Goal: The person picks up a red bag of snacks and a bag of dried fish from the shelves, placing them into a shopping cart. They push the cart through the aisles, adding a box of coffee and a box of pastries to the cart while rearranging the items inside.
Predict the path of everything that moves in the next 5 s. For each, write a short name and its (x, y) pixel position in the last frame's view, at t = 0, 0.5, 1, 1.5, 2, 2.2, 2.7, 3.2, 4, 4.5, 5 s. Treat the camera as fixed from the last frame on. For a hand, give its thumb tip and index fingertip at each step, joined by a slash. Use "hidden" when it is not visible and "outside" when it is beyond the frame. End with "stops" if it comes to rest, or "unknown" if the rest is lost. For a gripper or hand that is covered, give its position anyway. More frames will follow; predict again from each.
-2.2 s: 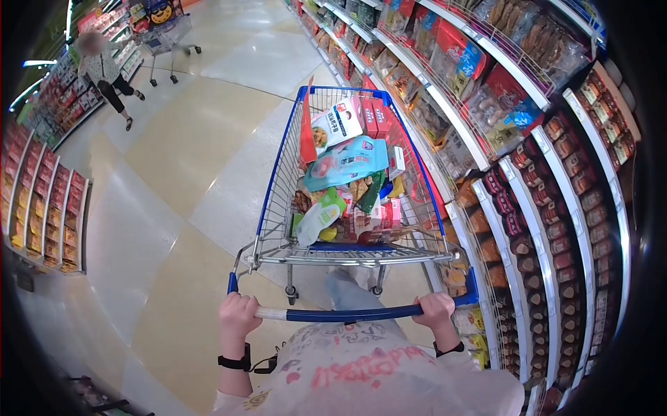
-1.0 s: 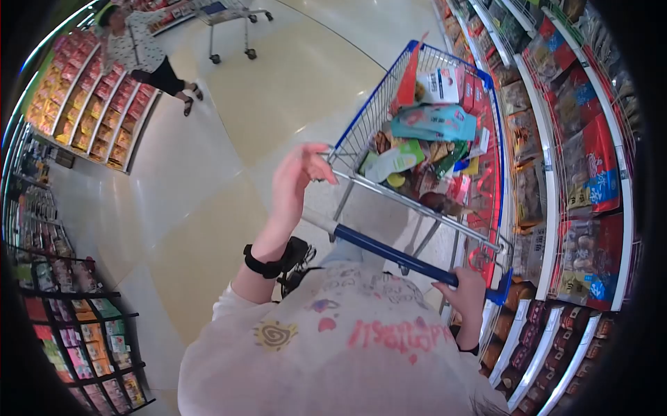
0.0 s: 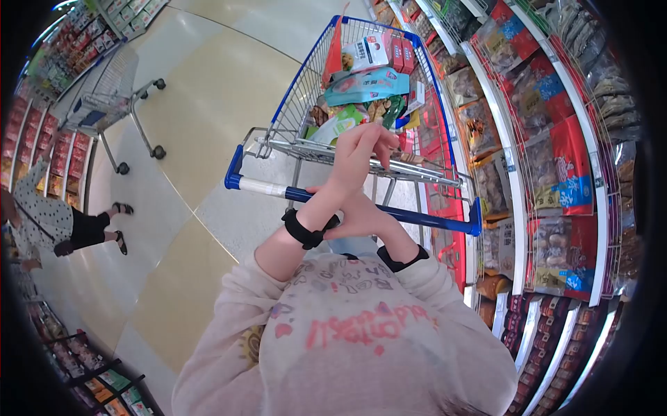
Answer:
metal shopping cart with blue trim: (365, 116) (360, 96) (361, 85) (360, 82) (371, 85) (348, 72) (343, 64) (356, 66) (359, 65) (374, 52) (374, 52)
red bag of dried fish: (333, 54) (333, 54) (333, 54) (333, 54) (333, 54) (333, 54) (352, 32) (476, 31) (551, 91) (539, 83) (553, 96)
left hand: (375, 124)/(392, 144) (363, 128)/(352, 129) (354, 88)/(359, 111) (266, 108)/(257, 116) (276, 119)/(269, 123) (273, 109)/(267, 113) (273, 90)/(265, 97) (270, 78)/(264, 86) (268, 71)/(264, 78) (440, 83)/(450, 73) (482, 117)/(494, 100)
right hand: (320, 240)/(312, 201) (320, 193)/(310, 171) (318, 172)/(309, 147) (456, 139)/(455, 131) outside (344, 5)/(340, 2) (358, 9)/(359, 10) outside (575, 57)/(573, 45) (564, 62)/(560, 48) (581, 77)/(579, 66)

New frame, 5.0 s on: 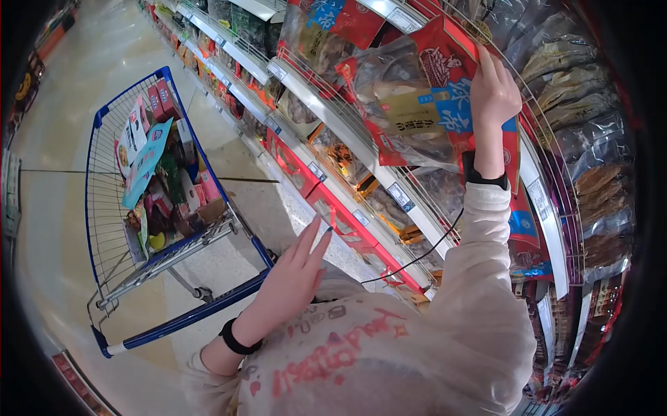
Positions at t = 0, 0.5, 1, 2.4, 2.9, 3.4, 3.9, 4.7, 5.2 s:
metal shopping cart with blue trim: (162, 198) (162, 198) (162, 198) (162, 198) (162, 198) (149, 198) (141, 208) (142, 221) (146, 234)
red bag of dried fish: (427, 102) (399, 150) (362, 156) (388, 103) stops
left hand: (320, 272)/(326, 235) (374, 223)/(344, 181) (368, 182)/(343, 169) (377, 130)/(362, 113) (316, 176)/(319, 182) (163, 320)/(158, 316) (113, 338)/(119, 342) (137, 356)/(140, 359) (154, 376)/(152, 382)
right hand: (484, 61)/(479, 44) (471, 131)/(467, 114) (436, 192)/(440, 167) (395, 128)/(405, 104) (376, 122)/(383, 103) (260, 277)/(248, 265) (248, 289)/(247, 283) (263, 282)/(266, 279) (267, 279)/(275, 278)

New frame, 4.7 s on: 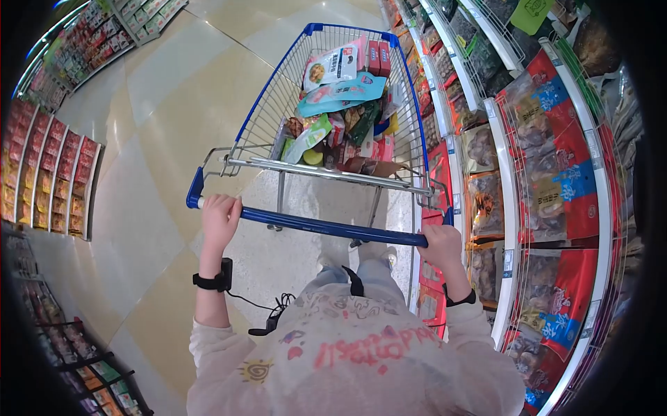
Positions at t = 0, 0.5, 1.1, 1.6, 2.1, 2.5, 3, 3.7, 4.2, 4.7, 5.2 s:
metal shopping cart with blue trim: (333, 123) (329, 131) (313, 123) (306, 102) (304, 80) (301, 73) (293, 75) (278, 76) (266, 75) stops
white and red bag of dried tofu snacks: (356, 149) (356, 149) (356, 149) (356, 149) (356, 149) (356, 149) (356, 149) (356, 149) (356, 149) (327, 120) (319, 111)
left hand: (238, 202)/(235, 207) (223, 231)/(215, 233) (226, 225)/(221, 230) (228, 212)/(218, 215) (229, 178)/(222, 181) (235, 165)/(230, 166) (233, 156)/(228, 158) (229, 164)/(221, 165) stops
right hand: (419, 239)/(427, 237) (426, 238)/(435, 241) (433, 214)/(439, 212) (427, 188)/(434, 185) (413, 142)/(421, 141) (404, 120)/(413, 119) (405, 118)/(408, 112) (439, 28)/(440, 26) (319, 94)/(329, 92) (324, 111)/(331, 118) (320, 108)/(320, 108)

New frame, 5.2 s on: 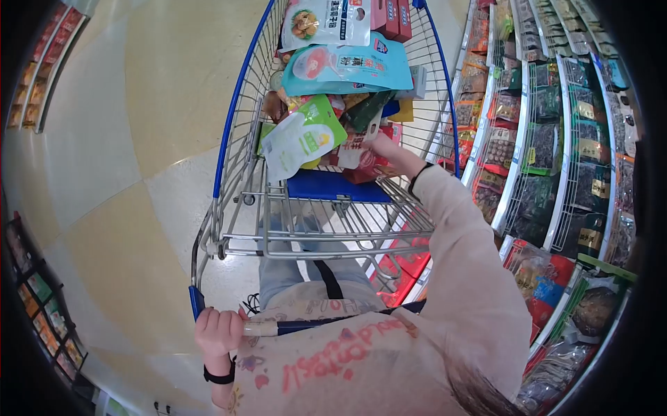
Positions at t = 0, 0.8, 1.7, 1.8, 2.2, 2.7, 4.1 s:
metal shopping cart with blue trim: (328, 125) (350, 155) (388, 174) (392, 169) (389, 168) (391, 171) (407, 153)
white and red bag of dried tofu snacks: (356, 146) (516, 200) (561, 298) (560, 277) (544, 173) (386, 148) (428, 169)
right hand: (361, 144)/(359, 141) (570, 226)/(554, 206) (586, 300)/(586, 290) (588, 276)/(587, 260) (569, 156)/(558, 135) (383, 130)/(386, 135) (433, 285)/(430, 292)

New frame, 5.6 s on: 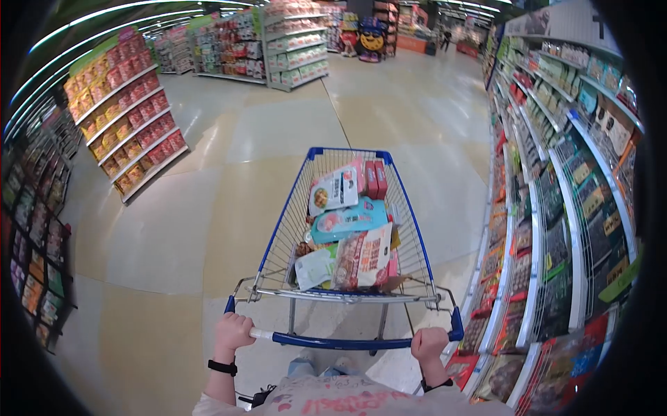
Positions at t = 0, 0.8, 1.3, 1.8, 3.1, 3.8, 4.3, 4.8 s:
metal shopping cart with blue trim: (344, 237) (351, 244) (352, 238) (357, 234) (385, 222) (364, 221) (363, 221) (354, 216)
left hand: (251, 327)/(247, 328) (274, 325)/(271, 326) (297, 320)/(295, 320) (320, 314)/(318, 314) (338, 311)/(340, 312) (332, 308)/(333, 309) stops
right hand: (417, 333)/(420, 339) (425, 310)/(428, 316) (428, 293)/(430, 298) (432, 276)/(433, 279) (433, 268)/(435, 269) (488, 196)/(489, 194) (406, 188)/(401, 179) (372, 186)/(367, 182)

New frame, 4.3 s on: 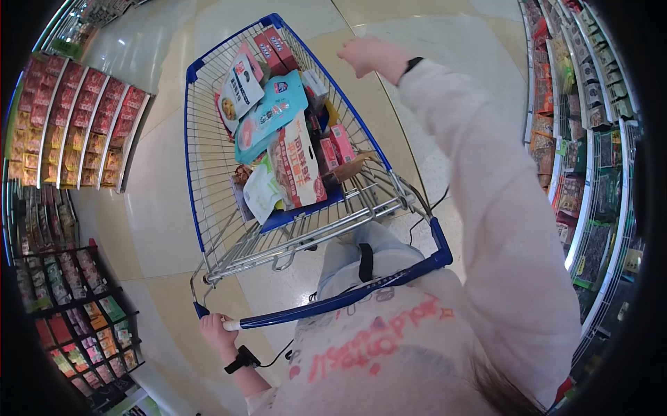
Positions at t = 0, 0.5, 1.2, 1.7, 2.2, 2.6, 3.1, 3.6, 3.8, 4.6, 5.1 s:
metal shopping cart with blue trim: (283, 154) (262, 150) (269, 150) (275, 162) (260, 166) (256, 162) (237, 167) (229, 171) (217, 174) (205, 182) (220, 178)
white and red bag of dried tofu snacks: (296, 163) (296, 163) (296, 163) (296, 163) (296, 163) (296, 163) (296, 163) (296, 163) (296, 163) (296, 155) (239, 157)
Nescafe coffee box: (315, 88) (308, 85) (288, 77) (270, 156) (292, 186) (233, 171) (193, 224) (246, 179) (246, 177) (209, 209) (209, 209)
right hand: (354, 77)/(341, 60) (305, 82)/(298, 77) (282, 67)/(292, 50) (260, 115)/(277, 127) (260, 165)/(283, 154) (263, 175)/(235, 149) (290, 222)/(247, 220) (276, 184)/(252, 166) (273, 187)/(251, 166) (296, 149)/(304, 146) (225, 157)/(227, 159)

